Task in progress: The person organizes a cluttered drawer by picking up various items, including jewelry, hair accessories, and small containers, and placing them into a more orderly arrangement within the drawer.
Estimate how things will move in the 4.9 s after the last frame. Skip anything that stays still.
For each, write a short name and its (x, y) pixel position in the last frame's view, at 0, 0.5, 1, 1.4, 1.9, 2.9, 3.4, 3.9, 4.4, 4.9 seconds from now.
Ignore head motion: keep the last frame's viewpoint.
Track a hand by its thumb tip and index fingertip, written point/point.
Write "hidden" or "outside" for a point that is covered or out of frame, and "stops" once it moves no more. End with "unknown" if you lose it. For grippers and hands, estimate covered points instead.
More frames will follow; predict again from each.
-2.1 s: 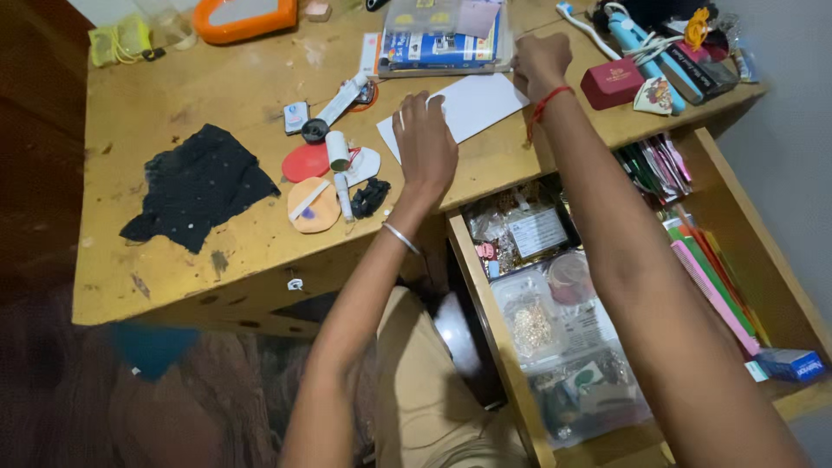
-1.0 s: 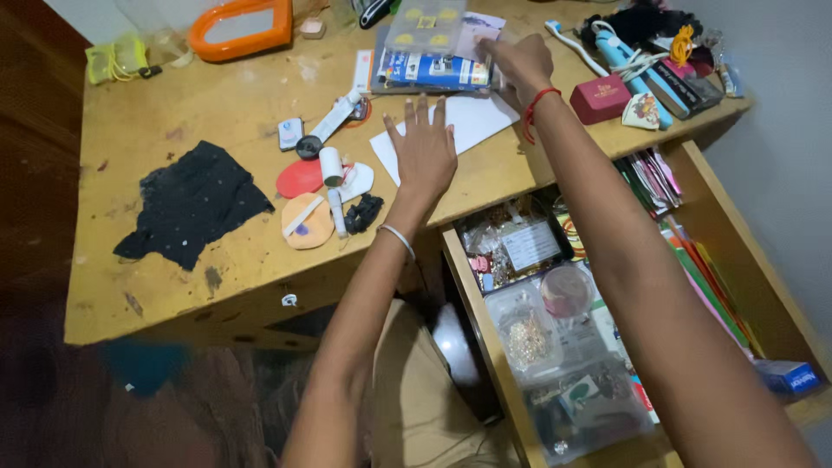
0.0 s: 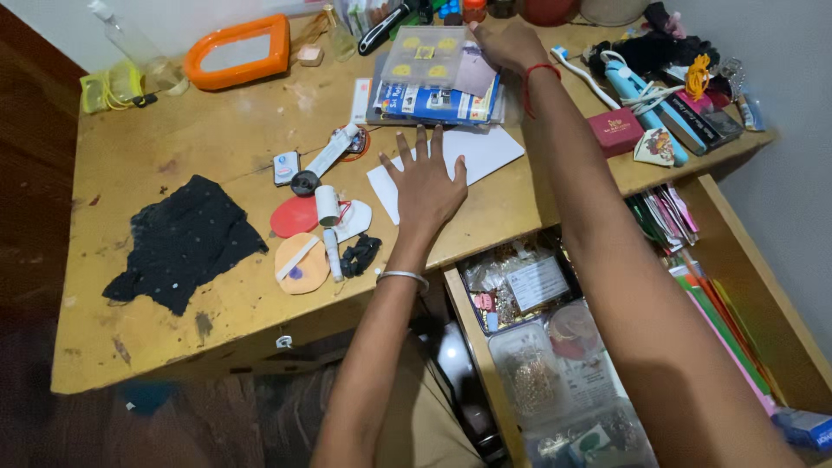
stack of photo albums with smiley-face case: (435, 74) (433, 80) (430, 78) (429, 81) (430, 81) (505, 156) (545, 284) (599, 429) outside outside
left hand: (460, 162)/(433, 126) (463, 161)/(425, 130) (462, 160)/(423, 129) (460, 161)/(421, 131) (459, 160)/(414, 131) (415, 146)/(425, 148) (472, 266)/(468, 261) (533, 370)/(515, 320) (567, 422)/(563, 377) (571, 447)/(571, 404)
right hand: (473, 29)/(490, 38) (480, 33)/(508, 50) (474, 40)/(497, 51) (472, 35)/(497, 48) (477, 43)/(497, 73) (540, 156)/(538, 158) (582, 279)/(570, 251) (605, 429)/(607, 357) (684, 412)/(677, 341) (646, 421)/(651, 351)

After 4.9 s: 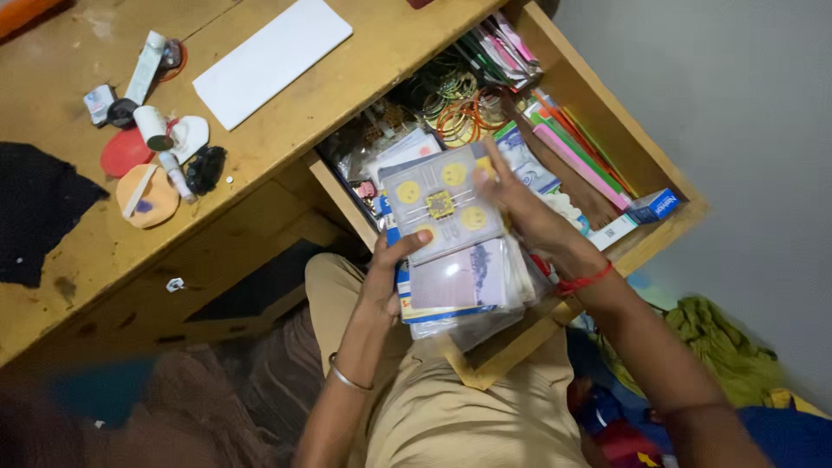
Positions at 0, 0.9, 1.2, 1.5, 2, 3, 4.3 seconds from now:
stack of photo albums with smiley-face case: (449, 237) (493, 206) (507, 211) (498, 211) (488, 201) (558, 185) (605, 171)
clear rectangular box of assorted small items: (494, 266) (494, 266) (494, 266) (494, 266) (494, 266) (494, 266) (489, 299)
left hand: (426, 239)/(432, 213) (456, 204)/(466, 189) (469, 209)/(472, 195) (469, 200)/(451, 182) (459, 209)/(437, 176) (559, 244)/(528, 188) (478, 280)/(481, 247)
right hand: (472, 190)/(487, 144) (649, 253)/(571, 200) (628, 246)/(617, 188) (545, 242)/(567, 187) (565, 263)/(560, 208) (603, 254)/(589, 230) (650, 208)/(628, 188)

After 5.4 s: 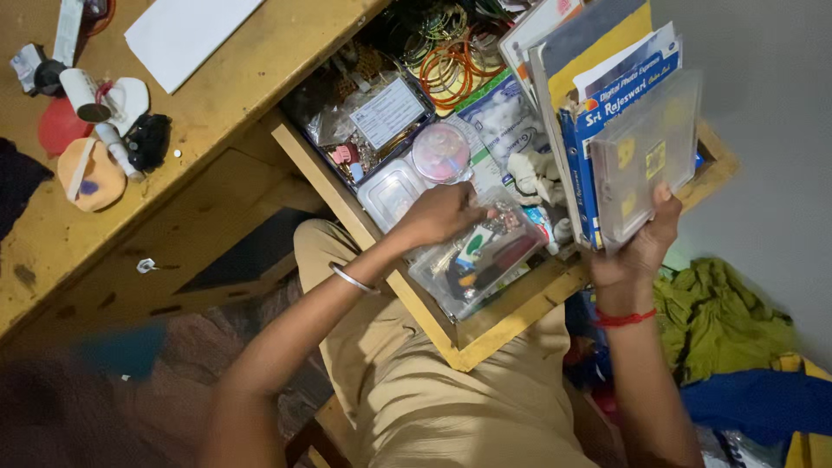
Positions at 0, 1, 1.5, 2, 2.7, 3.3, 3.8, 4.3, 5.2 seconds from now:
stack of photo albums with smiley-face case: (618, 137) (623, 138) (615, 142) (598, 137) (649, 127) (627, 154) (519, 249) (522, 254) (468, 223)
clear rectangular box of assorted small items: (478, 254) (512, 109) (526, 116) stops
clear lidded tub of gold jewelry: (394, 198) (394, 198) (394, 198) (411, 215) (475, 109) (508, 98) (534, 99) stops
small round clear container with red base: (441, 152) (441, 152) (441, 152) (441, 152) (441, 152) (441, 152) (428, 159) (421, 152) (341, 89)
left hand: (495, 213)/(461, 213) (489, 91)/(485, 120) (441, 195)/(449, 174) (414, 241)/(440, 211) (462, 69)/(458, 85) (494, 90)/(476, 66) (433, 164)/(456, 127) (453, 176)/(462, 113) (371, 100)/(381, 31)
right hand: (664, 186)/(639, 149) (666, 192)/(642, 153) (657, 192)/(635, 154) (642, 190)/(624, 154) (688, 186)/(675, 151) (671, 210)/(662, 166) (552, 279)/(557, 253) (552, 284)/(557, 257) (494, 245)/(491, 228)

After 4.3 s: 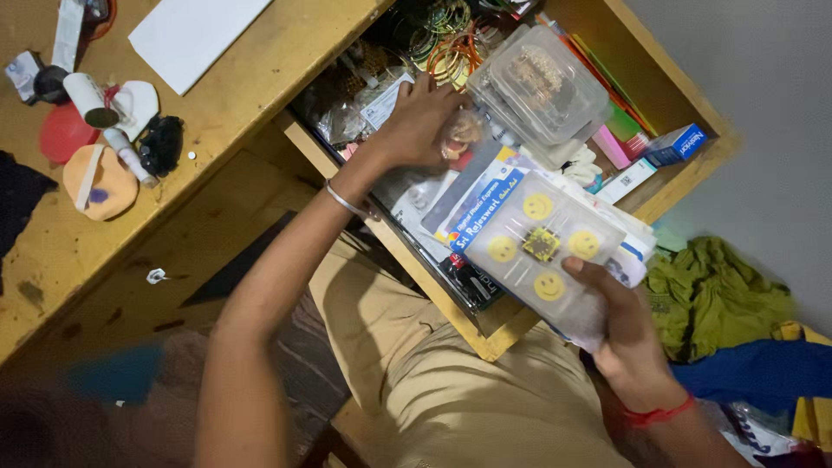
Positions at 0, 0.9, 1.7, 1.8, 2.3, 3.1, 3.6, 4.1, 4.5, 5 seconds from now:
stack of photo albums with smiley-face case: (539, 241) (485, 213) (456, 240) (457, 240) (454, 249) (439, 254) stops
small round clear container with red base: (455, 137) (380, 72) (387, 144) (385, 142) (360, 122) (395, 154) (198, 48) (192, 55) (180, 71) (180, 71)
dark open tin of jewelry with white label: (354, 107) (354, 107) (354, 107) (354, 107) (354, 107) (354, 107) (354, 107) (365, 119) (381, 122) (418, 147)
left hand: (460, 168)/(467, 104) (383, 92)/(389, 21) (414, 164)/(411, 79) (415, 165)/(406, 77) (388, 146)/(368, 56) (430, 181)/(387, 92) (247, 54)/(154, 18) (232, 60)/(160, 27) (240, 85)/(173, 59) (333, 161)/(323, 173)
right hand: (573, 269)/(572, 243) (515, 232)/(506, 217) (499, 267)/(484, 273) (517, 277)/(502, 280) (400, 193)/(403, 183) (447, 139)/(434, 136) (402, 156)/(391, 143) (410, 157)/(402, 153) (436, 163)/(416, 158) (510, 211)/(480, 200)

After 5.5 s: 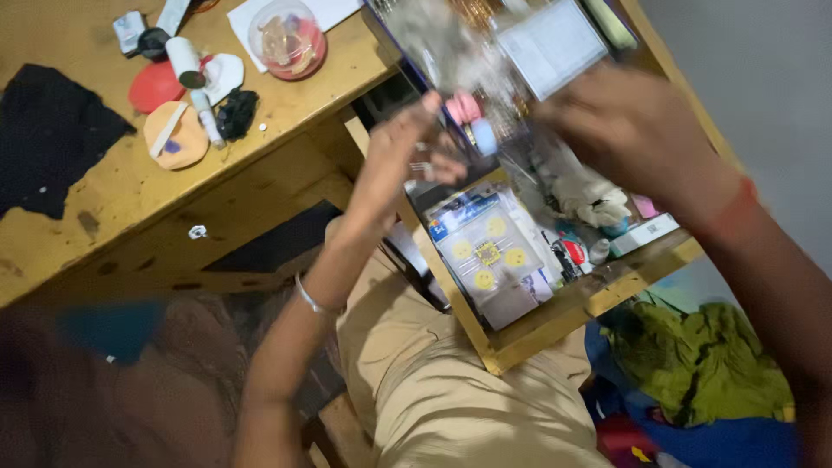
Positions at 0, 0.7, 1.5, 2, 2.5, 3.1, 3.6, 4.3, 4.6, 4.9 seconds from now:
stack of photo albums with smiley-face case: (491, 256) (491, 256) (487, 242) (478, 209) (475, 219) (449, 167) (426, 140) (429, 133) stops
dark open tin of jewelry with white label: (491, 52) (413, 6) (432, 70) stops
left hand: (426, 106)/(444, 117) (436, 153)/(433, 141) (522, 299)/(554, 251) (495, 273)/(530, 218) (531, 263)/(552, 228) (479, 243)/(501, 169) (455, 180)/(466, 120) (445, 180)/(453, 114) (433, 175)/(450, 120) (457, 159)/(475, 124)
right hand: (554, 125)/(544, 118) (454, 63)/(446, 47) (562, 268)/(559, 250) (554, 261)/(552, 243) (544, 280)/(546, 271) (508, 231)/(513, 214) (467, 183)/(474, 170) (460, 175)/(455, 165) (480, 184)/(486, 163) (501, 125)/(491, 114)

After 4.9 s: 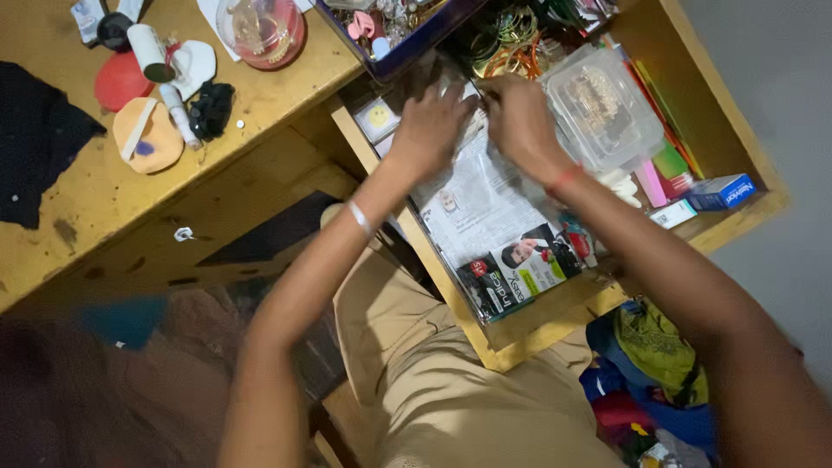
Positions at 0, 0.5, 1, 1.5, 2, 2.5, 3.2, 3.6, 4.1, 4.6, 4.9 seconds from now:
stack of photo albums with smiley-face case: (406, 117) (424, 108) (421, 113) (421, 117) (405, 115) (400, 117) (408, 114) stops
dark open tin of jewelry with white label: (397, 18) (397, 18) (397, 18) (397, 18) (397, 18) (397, 18) outside (433, 19) (545, 213) (524, 235) (509, 234)
left hand: (446, 140)/(464, 101) (464, 147)/(447, 71) (471, 127)/(445, 44) (439, 105)/(462, 72) (435, 165)/(472, 86) (437, 144)/(469, 74) (364, 97)/(380, 82) (339, 93)/(359, 72) (451, 88)/(465, 115) (493, 146)/(462, 179) (487, 150)/(452, 175)
right hand: (492, 102)/(481, 90) (475, 74)/(474, 77) (473, 79)/(480, 70) (464, 94)/(465, 70) (499, 124)/(504, 116) (471, 220)/(486, 166) outside (525, 14)/(518, 22) (628, 256)/(598, 252) (567, 280)/(557, 271) (550, 285)/(541, 281)

